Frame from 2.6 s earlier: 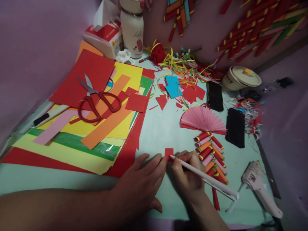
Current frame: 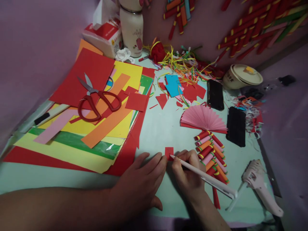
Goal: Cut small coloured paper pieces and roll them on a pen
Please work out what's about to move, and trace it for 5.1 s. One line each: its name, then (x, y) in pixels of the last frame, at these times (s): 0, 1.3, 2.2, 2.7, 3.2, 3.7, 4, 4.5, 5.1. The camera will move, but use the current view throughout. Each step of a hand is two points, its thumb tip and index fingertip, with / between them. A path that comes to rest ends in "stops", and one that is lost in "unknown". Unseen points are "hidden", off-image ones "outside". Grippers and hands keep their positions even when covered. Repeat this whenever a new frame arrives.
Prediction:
white pen: (203, 175) (201, 177) (200, 178) (200, 178) (201, 178) (202, 180) (204, 180) (212, 190) (183, 187)
right hand: (175, 158)/(181, 165) (173, 158)/(177, 164) (172, 159)/(178, 166) (173, 159)/(178, 166) (172, 160)/(177, 167) (174, 160)/(179, 168) (176, 160)/(182, 168) (192, 155)/(191, 149) (178, 158)/(177, 154)

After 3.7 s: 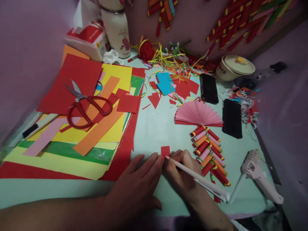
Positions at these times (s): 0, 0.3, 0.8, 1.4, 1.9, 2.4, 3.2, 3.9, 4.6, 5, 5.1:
white pen: (197, 178) (200, 177) (209, 189) (186, 205) hidden (172, 186) (176, 192) (180, 197) stops
small red paper square: (166, 151) (166, 151) (166, 151) (166, 156) (174, 162) (151, 123) (189, 136) (195, 140) (228, 157) (234, 179) (234, 178)
pink hot glue gun: (258, 173) (258, 173) (258, 173) (258, 173) (258, 173) (258, 173) (258, 173) (256, 170) (295, 187) (278, 183) (274, 180)
pink paper fan ornament with firecracker rolls: (203, 132) (203, 132) (203, 132) (203, 132) (203, 132) (203, 132) (207, 145) (244, 196) stops
left hand: (167, 207)/(164, 165) (165, 205)/(163, 165) (163, 210)/(164, 163) (165, 208)/(166, 166) (175, 177)/(167, 168) (152, 129)/(147, 126) (195, 144)/(184, 138) (204, 149)/(192, 142) (245, 171)/(223, 159) (243, 187)/(236, 184) (241, 185)/(236, 182)
right hand: (170, 159)/(175, 167) (172, 159)/(178, 166) (187, 152)/(186, 146) (173, 157)/(173, 153) (190, 174)/(192, 151) (168, 141)/(158, 134) (194, 162)/(200, 143) (254, 176)/(260, 167) (287, 197)/(264, 183) (257, 193)/(254, 179) (252, 190)/(251, 177)

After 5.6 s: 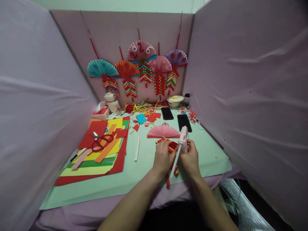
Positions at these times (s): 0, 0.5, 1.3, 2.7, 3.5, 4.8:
small red paper square: (173, 146) (160, 137) (158, 140) (158, 140) (157, 138) (164, 134)
pink hot glue gun: (183, 139) (182, 143) (178, 149) hidden (188, 147) (201, 147)
left hand: (175, 149)/(174, 144) (166, 140)/(163, 137) (158, 142)/(160, 140) (158, 141)/(160, 139) (157, 139)/(157, 137) (164, 142)/(156, 131)

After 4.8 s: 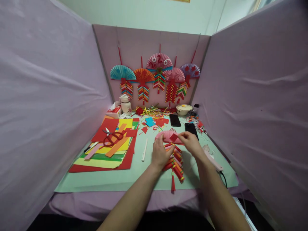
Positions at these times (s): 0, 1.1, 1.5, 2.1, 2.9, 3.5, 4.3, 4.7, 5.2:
left hand: (173, 145)/(166, 134) (164, 147)/(166, 148) (164, 148)/(166, 148) (169, 141)/(169, 140) (171, 142)/(170, 141) (171, 142)/(170, 141) (172, 143)/(170, 142) (168, 140)/(169, 138) (167, 141)/(171, 142)
right hand: (178, 135)/(177, 138) (172, 139)/(175, 138) (173, 139)/(174, 142) (174, 141)/(173, 141) (173, 141)/(172, 141) (173, 142)/(172, 142) (173, 143)/(173, 142) (176, 140)/(175, 138) (175, 142)/(173, 144)

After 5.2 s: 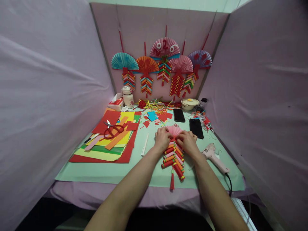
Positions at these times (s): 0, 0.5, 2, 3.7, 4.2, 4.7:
white pen: (145, 145) (145, 145) (147, 137) (120, 118) stops
small red paper square: hidden hidden hidden (145, 121) (146, 126) (149, 130)
left hand: (169, 137)/(173, 139) (169, 137)/(173, 138) (144, 143)/(146, 137) (146, 121)/(145, 123) (148, 124)/(147, 126) (146, 125)/(147, 126)
right hand: (178, 139)/(176, 140) (178, 138)/(176, 140) (159, 148)/(159, 142) (120, 178)/(129, 174) unknown

